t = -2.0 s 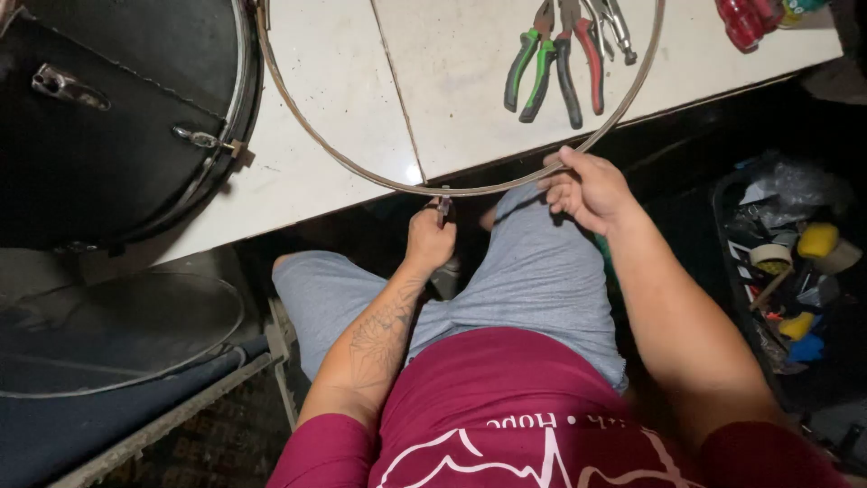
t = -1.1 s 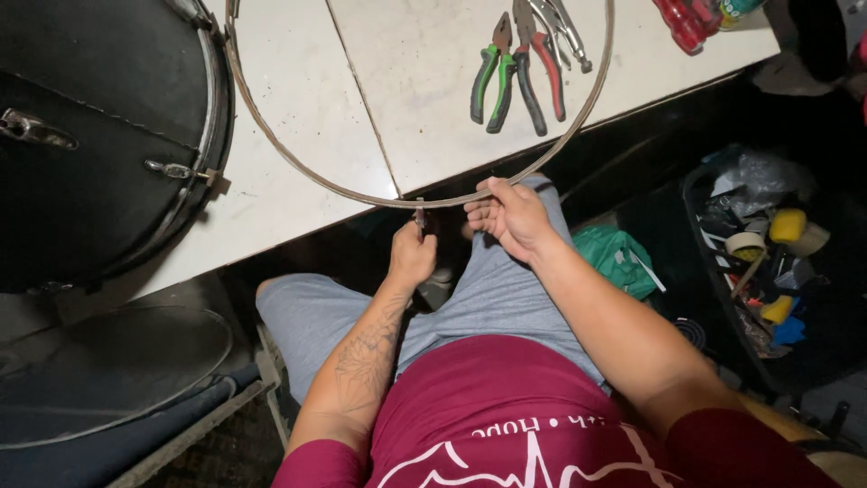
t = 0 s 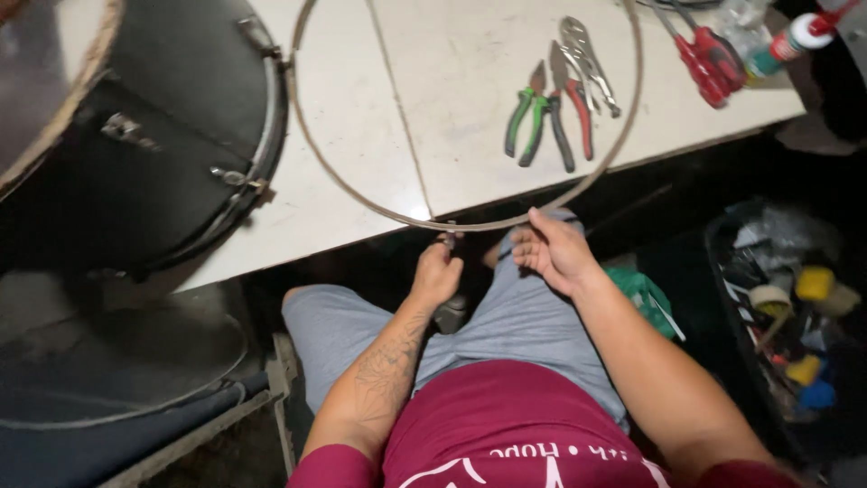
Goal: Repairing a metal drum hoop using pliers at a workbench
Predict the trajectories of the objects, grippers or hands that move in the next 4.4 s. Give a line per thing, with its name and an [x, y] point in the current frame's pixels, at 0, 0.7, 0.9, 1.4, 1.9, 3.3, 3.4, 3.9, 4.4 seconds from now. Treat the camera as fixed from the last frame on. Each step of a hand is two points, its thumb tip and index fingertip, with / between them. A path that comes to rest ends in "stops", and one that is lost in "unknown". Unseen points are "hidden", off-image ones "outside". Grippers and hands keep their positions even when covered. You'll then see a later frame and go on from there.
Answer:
metal drum hoop: [488, 226] [479, 226] [479, 226] [481, 226] [484, 230] [498, 268] [499, 274] [500, 279] [504, 265]
dark red-handled slip-joint pliers: [448, 244] [449, 246] [449, 246] [448, 244] [431, 243] [296, 244] [305, 240] [353, 251] [408, 260]
left hand: [458, 259]/[454, 261] [456, 259]/[450, 259] [455, 259]/[451, 260] [453, 258]/[450, 257] [439, 257]/[435, 260] [321, 250]/[315, 230] [330, 256]/[320, 224] [363, 275]/[372, 245] [417, 283]/[425, 259]
right hand: [530, 214]/[522, 229] [503, 218]/[499, 235] [502, 218]/[497, 235] [501, 217]/[496, 232] [519, 218]/[512, 229] [588, 223]/[587, 237] [598, 219]/[597, 233] [597, 214]/[601, 237] [627, 197]/[622, 200]

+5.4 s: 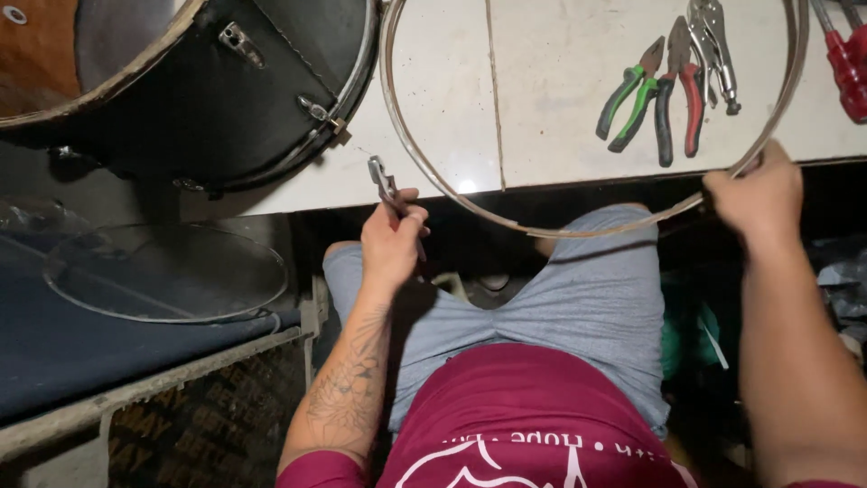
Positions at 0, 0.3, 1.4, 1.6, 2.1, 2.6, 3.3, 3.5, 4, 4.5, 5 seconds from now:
metal drum hoop: [569, 233] [558, 221] [528, 220] [530, 221] [545, 222] [550, 222] [565, 228] [580, 227] [528, 215] stops
dark red-handled slip-joint pliers: [392, 202] [410, 204] [453, 202] [448, 196] [482, 200] [493, 204] [495, 205] [497, 205] [389, 165] [453, 245] [484, 260]
left hand: [418, 216]/[417, 197] [434, 220]/[434, 202] [479, 206]/[475, 213] [479, 197]/[468, 207] [478, 200]/[483, 178] [485, 199]/[489, 201] [488, 201]/[483, 205] [489, 205]/[489, 205] [395, 187]/[381, 172] [465, 265]/[463, 267] [475, 296]/[489, 282]
right hand: [714, 170]/[739, 161] [730, 156]/[775, 134] [554, 219]/[547, 219] [550, 219]/[551, 217] [571, 220]/[583, 216] [568, 220]/[567, 223] [532, 214]/[535, 224] [537, 214]/[542, 224] [542, 214]/[537, 221] stops

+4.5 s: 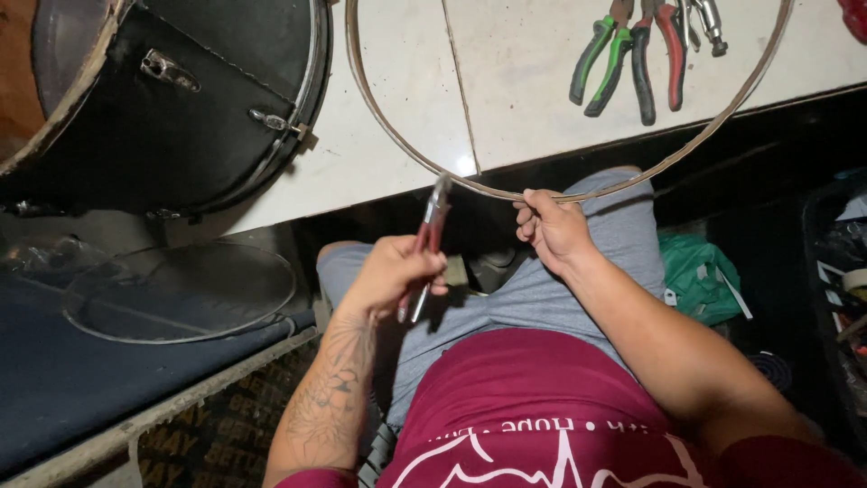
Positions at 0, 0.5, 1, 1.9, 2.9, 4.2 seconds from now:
metal drum hoop: [509, 195] [511, 197] [511, 197] [520, 200] [527, 200] [537, 200]
dark red-handled slip-joint pliers: [427, 241] [463, 252] [459, 243] [461, 243] [485, 249] [495, 251]
left hand: [441, 260]/[441, 262] [456, 290]/[471, 273] [465, 282]/[478, 258] [469, 273]/[477, 264] [480, 292]/[500, 267] [483, 290]/[501, 264]
right hand: [523, 193]/[516, 201] [522, 194]/[514, 203] [521, 194]/[513, 202] [540, 197]/[527, 205] [541, 194]/[534, 211] [549, 193]/[541, 211]

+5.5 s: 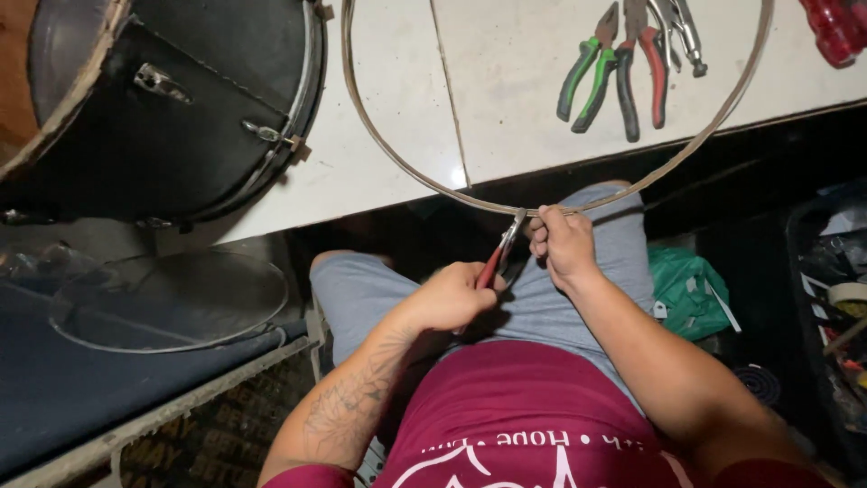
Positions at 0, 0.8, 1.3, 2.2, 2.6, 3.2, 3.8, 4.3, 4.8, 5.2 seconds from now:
dark red-handled slip-joint pliers: [493, 263] [412, 236] [414, 237] [439, 244] [469, 229] stops
left hand: [497, 301]/[497, 301] [418, 264]/[420, 265] [414, 262]/[415, 263] [435, 276]/[449, 257] [476, 253]/[484, 218] [480, 246]/[477, 237] [486, 247]/[488, 227] [476, 249]/[485, 225] [476, 243]/[472, 238] [476, 241]/[472, 239]

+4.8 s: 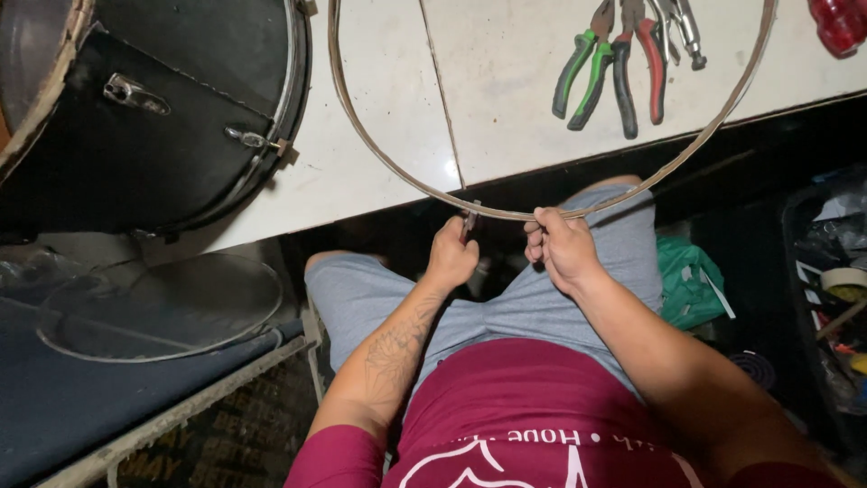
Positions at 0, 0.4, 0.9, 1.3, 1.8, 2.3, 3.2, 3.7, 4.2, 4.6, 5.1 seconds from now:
metal drum hoop: [515, 216] [514, 215] [514, 215] [515, 215] [517, 216] [517, 217] [529, 217] [523, 216] [534, 216] [533, 217] [526, 219]
dark red-handled slip-joint pliers: [469, 225] [469, 224] [484, 228] [483, 232] [490, 229] [491, 231] [510, 233] [476, 230] [469, 229] [453, 254] [410, 259]
left hand: [471, 242]/[467, 238] [471, 241]/[467, 239] [483, 255]/[486, 241] [485, 251]/[481, 246] [491, 248]/[484, 246] [493, 249]/[485, 245] [510, 252]/[501, 246] [476, 250]/[477, 236] [466, 249]/[471, 222] [440, 274]/[441, 262] [425, 292]/[410, 291]
right hand: [536, 210]/[528, 226] [536, 211]/[527, 226] [535, 210]/[526, 226] [535, 211]/[526, 226] [534, 210]/[525, 225] [535, 211]/[523, 228] [562, 209]/[555, 228] [565, 207]/[558, 224] [578, 205]/[571, 223] [583, 205]/[575, 223] [563, 208]/[555, 227]

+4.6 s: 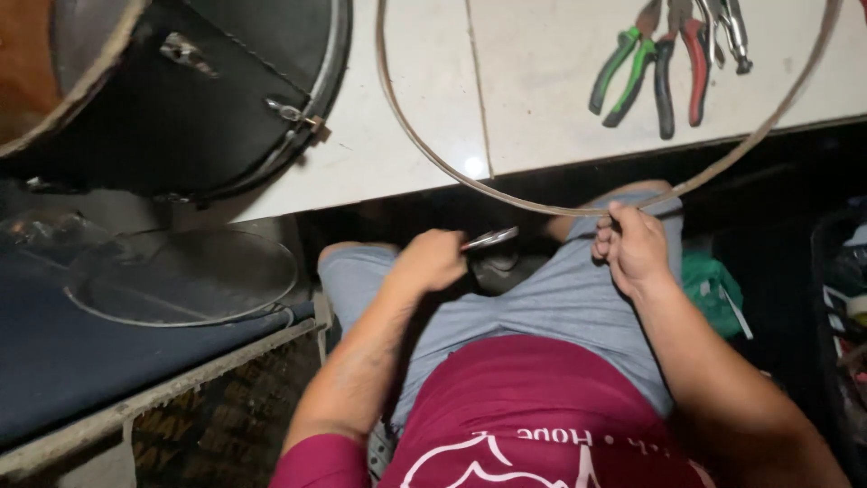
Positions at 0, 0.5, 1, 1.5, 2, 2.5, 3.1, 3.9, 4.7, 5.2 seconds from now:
metal drum hoop: [558, 211] [552, 212] [550, 210] [539, 210] [544, 209] [542, 210] [544, 208] [543, 209] [548, 210] [553, 211]
dark red-handled slip-joint pliers: [474, 243] [437, 238] [508, 263] [538, 260] [549, 269] [550, 269] [550, 273] [552, 272] [558, 272] [513, 272]
left hand: [460, 262]/[461, 250] [449, 271]/[434, 269] [500, 302]/[515, 292] [535, 302]/[547, 288] [555, 307]/[554, 297] [553, 307]/[550, 300] [550, 310]/[558, 286] [553, 307]/[552, 296] [562, 305]/[557, 299] [512, 311]/[517, 309]
right hand: [611, 202]/[601, 221] [591, 204]/[580, 222] [600, 207]/[598, 231] [613, 208]/[589, 221] [595, 204]/[588, 229] [591, 205]/[581, 226] [590, 203]/[580, 223] [590, 207]/[577, 219] [590, 207]/[578, 219] [598, 207]/[585, 226]

